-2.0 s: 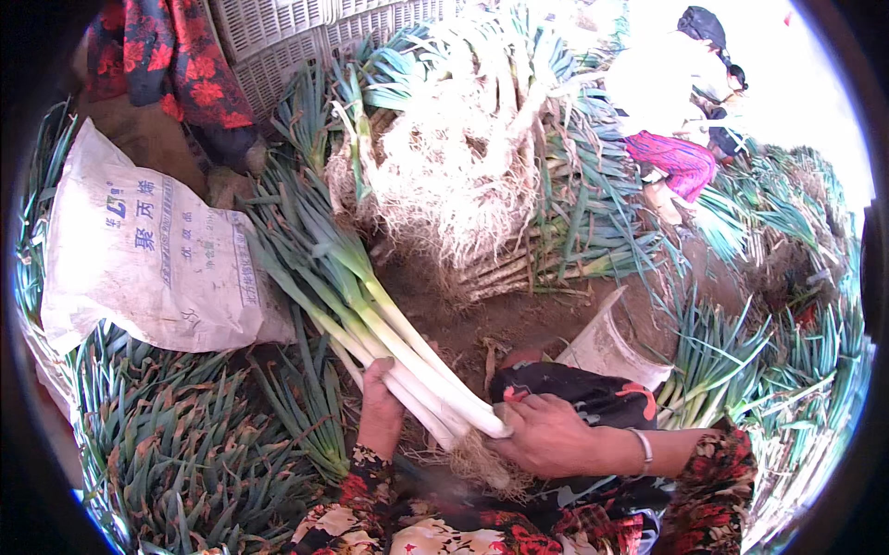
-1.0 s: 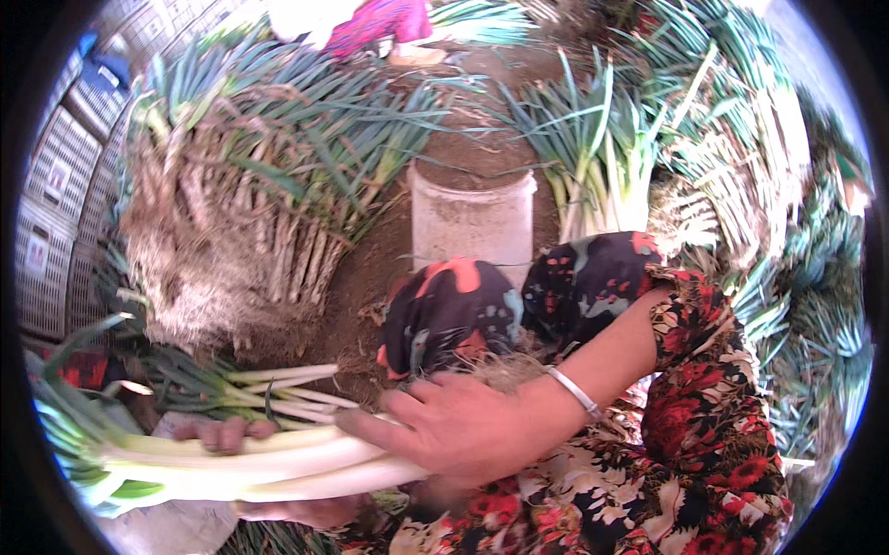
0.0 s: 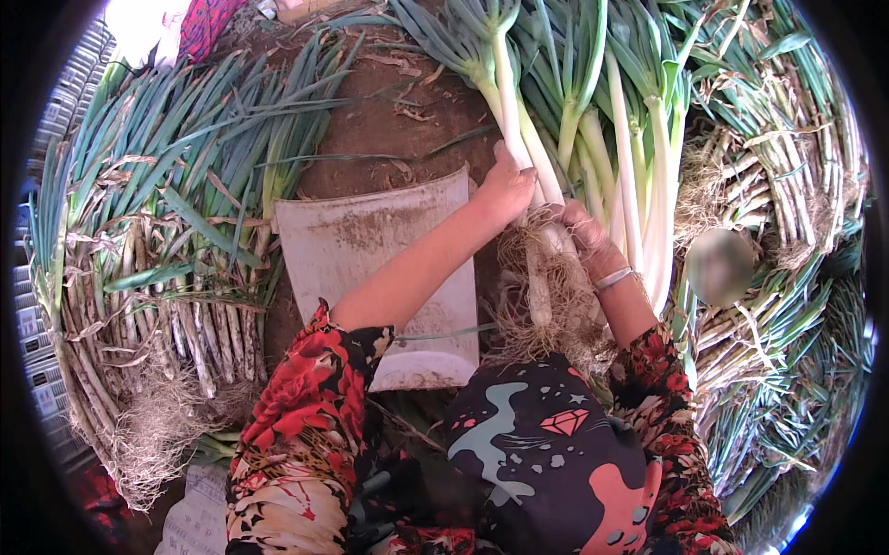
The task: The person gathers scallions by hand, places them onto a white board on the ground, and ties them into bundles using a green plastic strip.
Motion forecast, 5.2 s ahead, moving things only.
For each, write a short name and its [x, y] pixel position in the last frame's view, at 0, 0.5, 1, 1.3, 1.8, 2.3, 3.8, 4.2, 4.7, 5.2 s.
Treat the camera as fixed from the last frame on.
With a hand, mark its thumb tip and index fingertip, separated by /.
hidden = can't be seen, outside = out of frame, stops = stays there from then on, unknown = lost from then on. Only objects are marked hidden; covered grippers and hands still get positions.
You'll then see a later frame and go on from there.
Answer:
large bunch of peeled scallions: [511, 125] [496, 146] hidden hidden hidden hidden hidden hidden hidden hidden
bunch of peeled scallions: [223, 479] [223, 479] [223, 479] [223, 489] [225, 470] [229, 465] outside [71, 392] [522, 126] [514, 89]
left hand: [530, 175]/[520, 156] [299, 332]/[306, 318] [312, 452]/[319, 457] [311, 458]/[315, 456] [278, 417]/[282, 409] [265, 427]/[273, 411] outside/[206, 531] unknown
right hand: [544, 214]/[529, 214] [532, 232]/[525, 230] [603, 239]/[600, 227] [629, 240]/[624, 229] [515, 288]/[515, 270] [515, 279]/[522, 267] outside unknown

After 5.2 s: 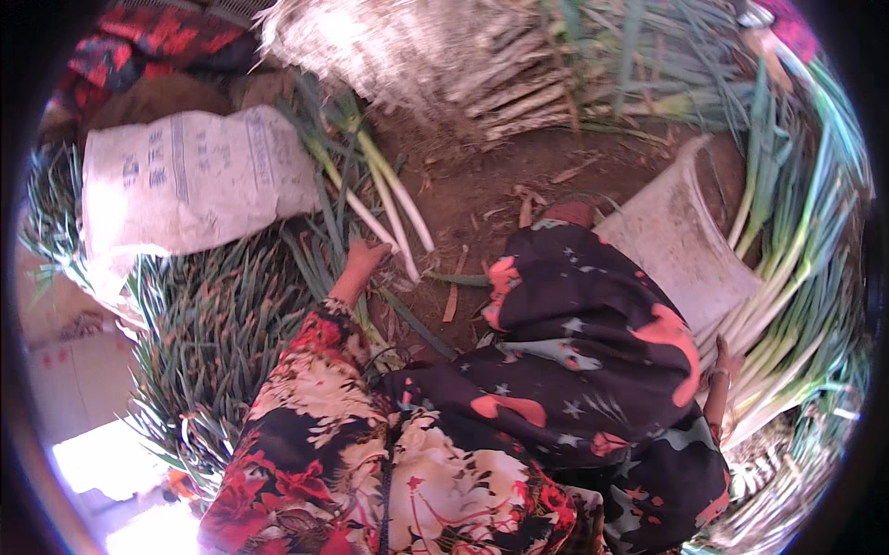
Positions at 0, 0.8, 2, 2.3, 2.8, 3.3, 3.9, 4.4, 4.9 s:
small bunch of peeled scallions: [358, 155] [364, 167] [355, 204] [352, 253] [763, 74] [782, 270] [790, 265] hidden hidden
curved white board: [676, 243] [676, 243] [676, 243] [676, 243] [676, 243] [676, 243] [676, 243] [669, 243] [701, 252]
peeled scallion: hidden hidden hidden hidden hidden hidden hidden [780, 211] [686, 192]
left hand: [390, 243]/[387, 251] [406, 222]/[406, 223] [417, 300]/[440, 300] [313, 281]/[383, 237] unknown
right hand: [720, 337]/[742, 354] [760, 323]/[769, 306] [417, 321]/[436, 311] [497, 467]/[495, 400] [737, 460]/[804, 445] [739, 341]/[728, 337] [783, 371]/[778, 365] [741, 297]/[717, 291] [628, 266]/[624, 267]

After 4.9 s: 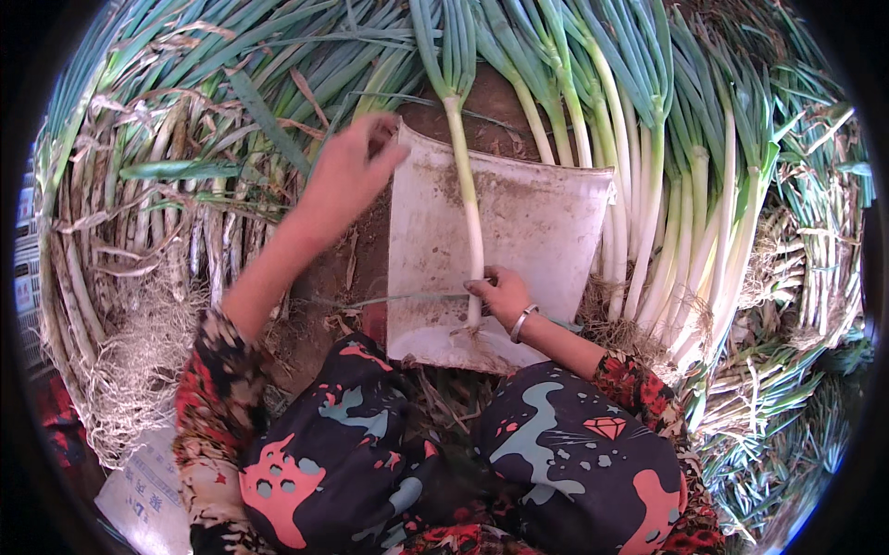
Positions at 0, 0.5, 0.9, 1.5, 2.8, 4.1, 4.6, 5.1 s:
curved white board: [493, 253] [493, 253] [493, 253] [493, 253] [493, 253] [479, 260] [455, 270] [460, 276]
green plastic strip: [431, 296] [431, 296] [433, 297] [453, 284] [457, 289] [467, 292] stops
peeled scallion: [461, 160] [444, 183] [460, 184] [470, 203] [470, 203] [453, 179] [448, 180] [448, 192]
left hand: [400, 155]/[387, 126] [461, 142]/[443, 139] [433, 245]/[437, 230] [367, 291]/[374, 283] [324, 321]/[318, 313] [400, 274]/[402, 263] [315, 206]/[314, 203] [460, 175]/[444, 166]
right hand: [469, 286]/[472, 284] [446, 303]/[455, 285] [456, 300]/[466, 287] [512, 288]/[520, 277] [551, 357]/[542, 334] [427, 248]/[447, 243] [423, 259]/[443, 253] [425, 271]/[442, 263]

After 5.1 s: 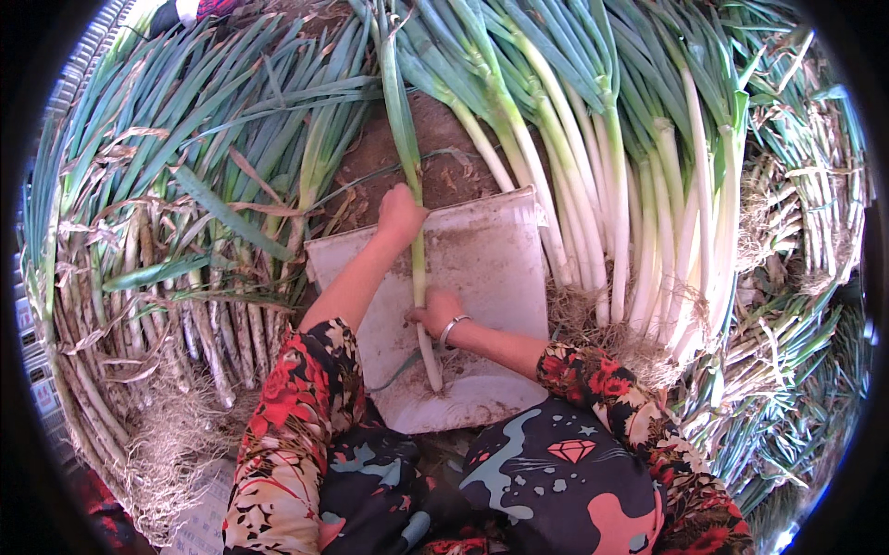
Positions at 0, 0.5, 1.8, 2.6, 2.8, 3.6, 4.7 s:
peeled scallion: [417, 229] [414, 239] [409, 250] [406, 247] [413, 250] stops
peeled scallion: hidden hidden [496, 155] [532, 125] [447, 191] [468, 229] [449, 236]
right hand: [410, 312]/[426, 300] [542, 186]/[558, 173] [519, 193]/[522, 181] [555, 143]/[522, 167] [467, 241]/[454, 262] [456, 293]/[462, 282] [457, 295]/[468, 289]

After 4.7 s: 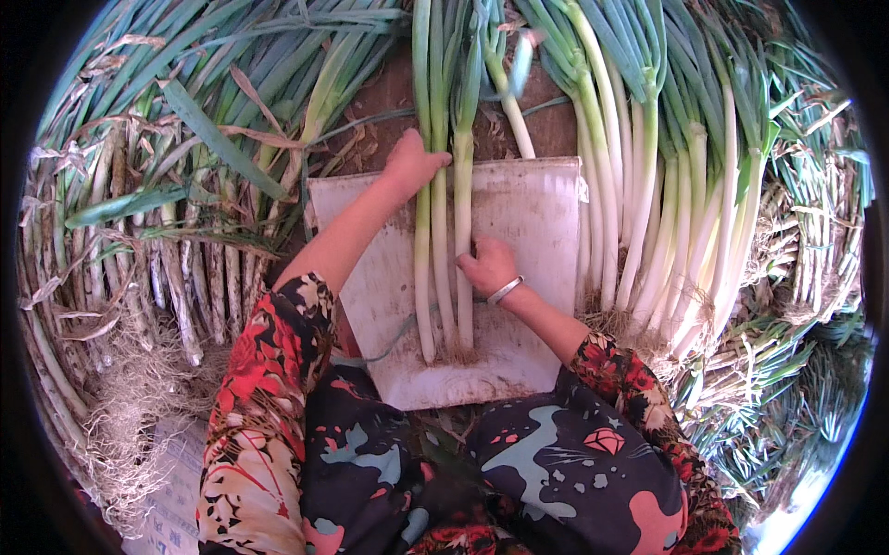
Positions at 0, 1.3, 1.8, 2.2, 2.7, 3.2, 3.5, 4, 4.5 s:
peeled scallion: [422, 208] [417, 208] [421, 205] [428, 207] [424, 218] [422, 219] [423, 193] [423, 180] [423, 180]
peeled scallion: [463, 194] [450, 204] [455, 201] [462, 202] [460, 211] [458, 213] [463, 187] stops
peeled scallion: [517, 125] [517, 125] [583, 47] [503, 172] [482, 202] [478, 207] [484, 186] stops
left hand: [445, 158]/[420, 144] [460, 180]/[417, 132] [464, 178]/[417, 129] [464, 176]/[417, 129] [465, 175]/[415, 131] [464, 174]/[418, 134] [420, 131]/[399, 103] [371, 50]/[373, 25] [361, 15]/[354, 11]
right hand: [460, 259]/[472, 253] [537, 38]/[543, 35] [618, 82]/[613, 96] [495, 268]/[486, 269] [470, 279]/[480, 272] [480, 282]/[481, 280] [481, 231]/[489, 230] [530, 55]/[529, 49] [527, 44]/[525, 40]

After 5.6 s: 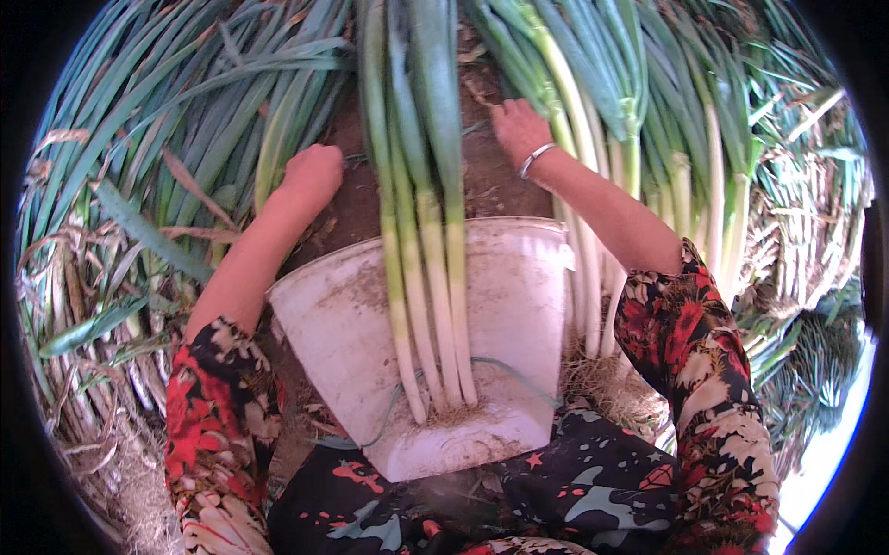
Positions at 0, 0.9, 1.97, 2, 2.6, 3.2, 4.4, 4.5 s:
green plastic strip: [410, 144] [354, 172] stops
peeled scallion: [392, 264] [390, 287] [397, 290] [396, 293] [390, 283] [389, 279] [396, 303] [394, 308]
peeled scallion: [411, 257] [402, 274] [414, 276] [415, 279] [409, 272] [406, 268] [414, 287] [412, 293]
peeled scallion: [433, 251] [420, 269] [433, 271] [433, 275] [427, 268] [425, 263] [432, 282] [431, 287]
peeled scallion: [456, 247] [438, 265] [449, 267] [449, 271] [443, 265] [441, 261] [447, 279] [446, 283]
peeled scallion: hidden [655, 193] [467, 259] [467, 264] [462, 266] [460, 260] [464, 281] [463, 285]
peeled scallion: hidden hidden [586, 158] [586, 158] [586, 158] [576, 147] [476, 232] [475, 239]
left hand: [335, 164]/[330, 164] [428, 244]/[449, 214] [452, 256]/[471, 213] [451, 256]/[469, 214] [446, 260]/[459, 221] [446, 260]/[460, 218] [465, 258]/[489, 215] [462, 259]/[487, 218]
right hand: [506, 126]/[502, 118] [647, 222]/[620, 233] [462, 352]/[475, 337] [461, 338]/[475, 327] [431, 136]/[426, 112] [572, 196]/[591, 197] [481, 357]/[492, 341] [480, 356]/[490, 339]

